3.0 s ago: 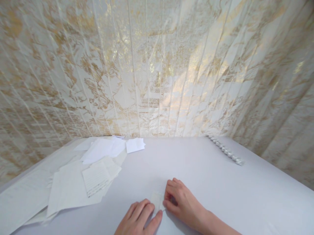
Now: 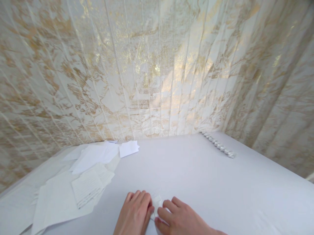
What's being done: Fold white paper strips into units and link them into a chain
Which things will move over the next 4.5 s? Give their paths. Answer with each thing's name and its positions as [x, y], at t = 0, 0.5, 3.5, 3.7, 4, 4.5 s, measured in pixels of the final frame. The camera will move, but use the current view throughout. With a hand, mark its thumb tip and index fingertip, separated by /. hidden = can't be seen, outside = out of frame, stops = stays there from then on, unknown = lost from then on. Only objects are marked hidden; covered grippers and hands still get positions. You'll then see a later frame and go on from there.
small white paper with handwriting: [156, 206] [157, 207] [157, 210] [156, 211] [155, 212] [154, 216]
right hand: [156, 225]/[160, 223] [154, 219]/[159, 221] [164, 215]/[159, 207] [162, 213]/[158, 208] [161, 206]/[161, 212] [162, 208]/[159, 212]

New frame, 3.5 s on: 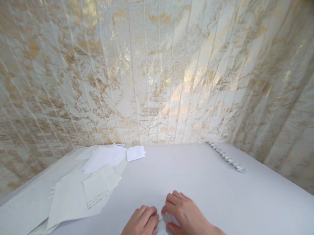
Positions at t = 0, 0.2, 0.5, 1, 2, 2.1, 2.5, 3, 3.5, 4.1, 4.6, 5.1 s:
small white paper with handwriting: [162, 220] [161, 221] [160, 221] [159, 225] [158, 222] [158, 221] [158, 222] [158, 223] [159, 223] [159, 218] [158, 212] [159, 211]
right hand: [169, 226]/[164, 217] [167, 224]/[163, 218] [166, 216]/[166, 222] [167, 218]/[164, 222] [170, 221]/[163, 210] [173, 221]/[164, 211] [176, 221]/[166, 209] [176, 219]/[166, 209] [176, 219]/[166, 209] [172, 219]/[165, 205] [171, 213]/[166, 218] [166, 210]/[168, 214]

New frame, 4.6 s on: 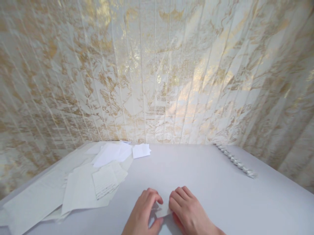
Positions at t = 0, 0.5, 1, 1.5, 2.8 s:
left hand: [153, 222]/[160, 209] [154, 213]/[154, 219] [152, 209]/[154, 216] [152, 209]/[155, 213] [155, 205]/[156, 213]
right hand: [176, 211]/[170, 216] [171, 208]/[173, 212] [170, 203]/[170, 208] [165, 205]/[162, 208] [168, 207]/[164, 207]

